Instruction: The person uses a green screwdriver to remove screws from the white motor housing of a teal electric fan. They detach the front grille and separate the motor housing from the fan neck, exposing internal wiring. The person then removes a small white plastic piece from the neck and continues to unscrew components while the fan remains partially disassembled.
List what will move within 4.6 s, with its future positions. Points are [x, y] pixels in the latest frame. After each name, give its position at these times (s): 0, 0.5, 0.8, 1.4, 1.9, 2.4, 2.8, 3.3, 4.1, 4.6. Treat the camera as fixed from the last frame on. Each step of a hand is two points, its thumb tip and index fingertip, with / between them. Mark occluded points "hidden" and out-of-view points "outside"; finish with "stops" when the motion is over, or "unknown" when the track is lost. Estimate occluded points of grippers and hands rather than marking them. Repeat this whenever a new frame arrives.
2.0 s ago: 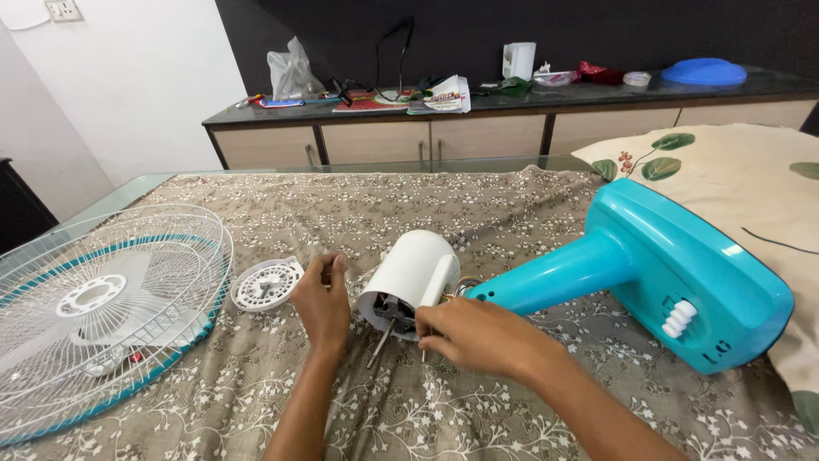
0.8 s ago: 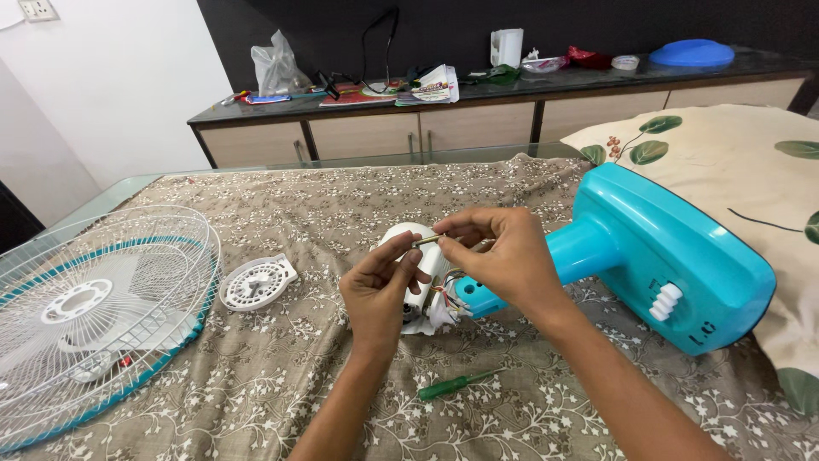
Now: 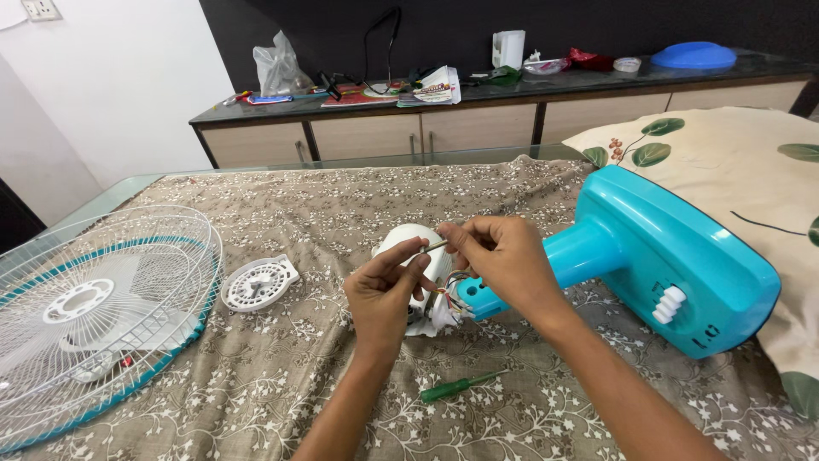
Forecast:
right hand: [445, 229]/[449, 250] [452, 239]/[448, 225] [448, 250]/[443, 237] [448, 251]/[449, 229] [444, 235]/[456, 262] [451, 254]/[443, 234] [444, 234]/[458, 249] [448, 258]/[444, 226] [445, 235]/[464, 254] [442, 249]/[441, 233]

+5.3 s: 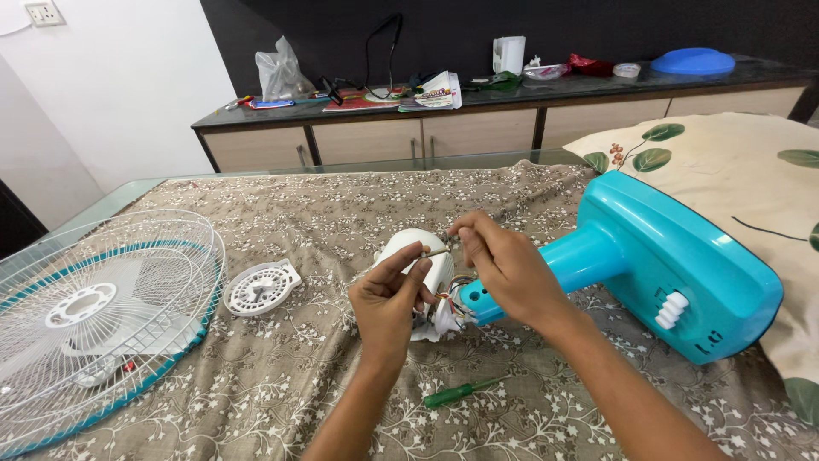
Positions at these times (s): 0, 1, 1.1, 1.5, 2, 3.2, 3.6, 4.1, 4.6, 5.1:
left hand: [426, 264]/[421, 247] [436, 270]/[430, 250] [432, 267]/[426, 249] [424, 264]/[421, 247] [438, 271]/[434, 251] [299, 303]/[293, 293] [306, 288]/[301, 285] [491, 320]/[470, 327] [527, 389]/[502, 384] [523, 380]/[509, 373]
right hand: [459, 240]/[455, 237] [452, 242]/[466, 263] [453, 240]/[459, 250] [446, 256]/[448, 240] [453, 245]/[473, 273] [454, 251]/[473, 288] [450, 252]/[471, 283] [469, 257]/[496, 279] [479, 302]/[496, 306] [539, 301]/[550, 315]

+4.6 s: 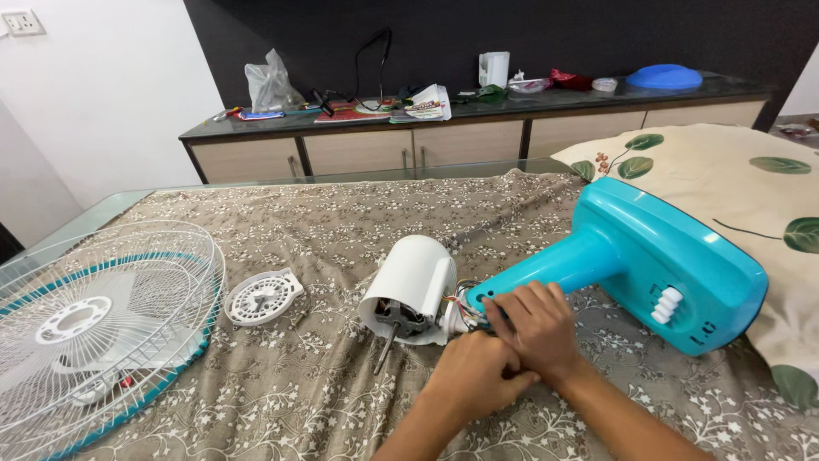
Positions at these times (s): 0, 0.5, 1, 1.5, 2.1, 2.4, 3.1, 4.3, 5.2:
teal fan stand: [632, 260] [632, 260] [638, 260] [642, 261] [656, 262] [650, 264] [646, 263] [586, 267] [590, 256]
white motor housing: [408, 287] [408, 287] [408, 287] [426, 285] [425, 285] [425, 283] [423, 284] [382, 262] [384, 261]
left hand: [534, 383]/[510, 380] [530, 376]/[516, 369] [498, 314]/[503, 326] [472, 309]/[477, 315] [471, 301]/[482, 303] [449, 304]/[482, 305] [443, 302]/[470, 307] [391, 274]/[417, 280] [431, 296]/[429, 303]
right hand: [487, 301]/[503, 305] [542, 299]/[553, 313] [555, 282]/[541, 296] [569, 271]/[555, 281] [588, 271]/[574, 279] [583, 277]/[573, 280] [581, 273]/[566, 282] [539, 291]/[525, 297] [594, 273]/[636, 242]

